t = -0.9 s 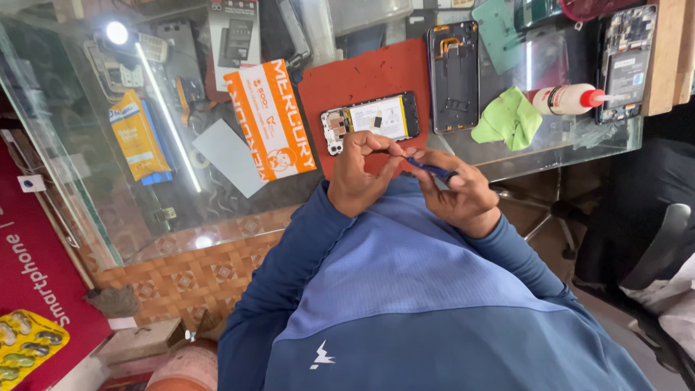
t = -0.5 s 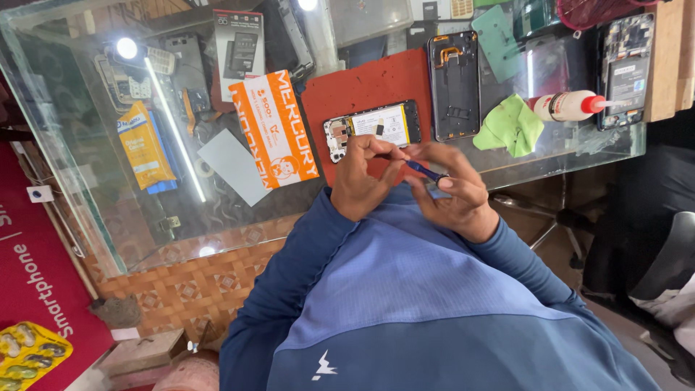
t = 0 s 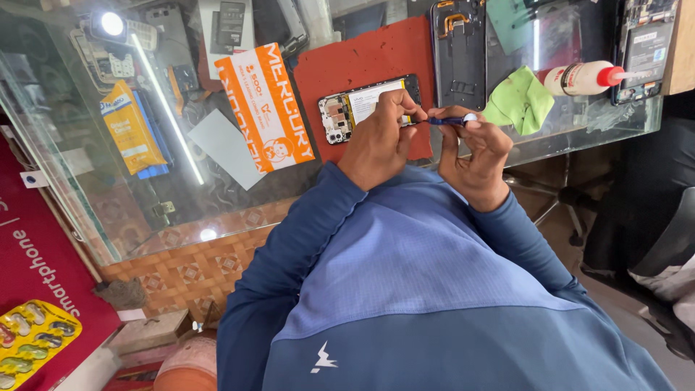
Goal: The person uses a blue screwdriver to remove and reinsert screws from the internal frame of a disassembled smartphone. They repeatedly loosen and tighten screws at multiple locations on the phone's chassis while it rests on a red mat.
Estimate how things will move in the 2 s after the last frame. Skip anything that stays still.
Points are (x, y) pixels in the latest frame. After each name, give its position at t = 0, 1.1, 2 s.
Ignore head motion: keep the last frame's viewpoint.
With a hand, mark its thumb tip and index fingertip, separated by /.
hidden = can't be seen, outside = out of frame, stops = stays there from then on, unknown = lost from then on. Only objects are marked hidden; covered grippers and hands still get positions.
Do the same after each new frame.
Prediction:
blue screwdriver: (443, 121) (428, 119) (429, 119)
left hand: (415, 129)/(407, 103) (405, 130)/(403, 107) (409, 127)/(400, 87)
right hand: (444, 125)/(471, 123) (420, 129)/(454, 119) (421, 131)/(443, 122)

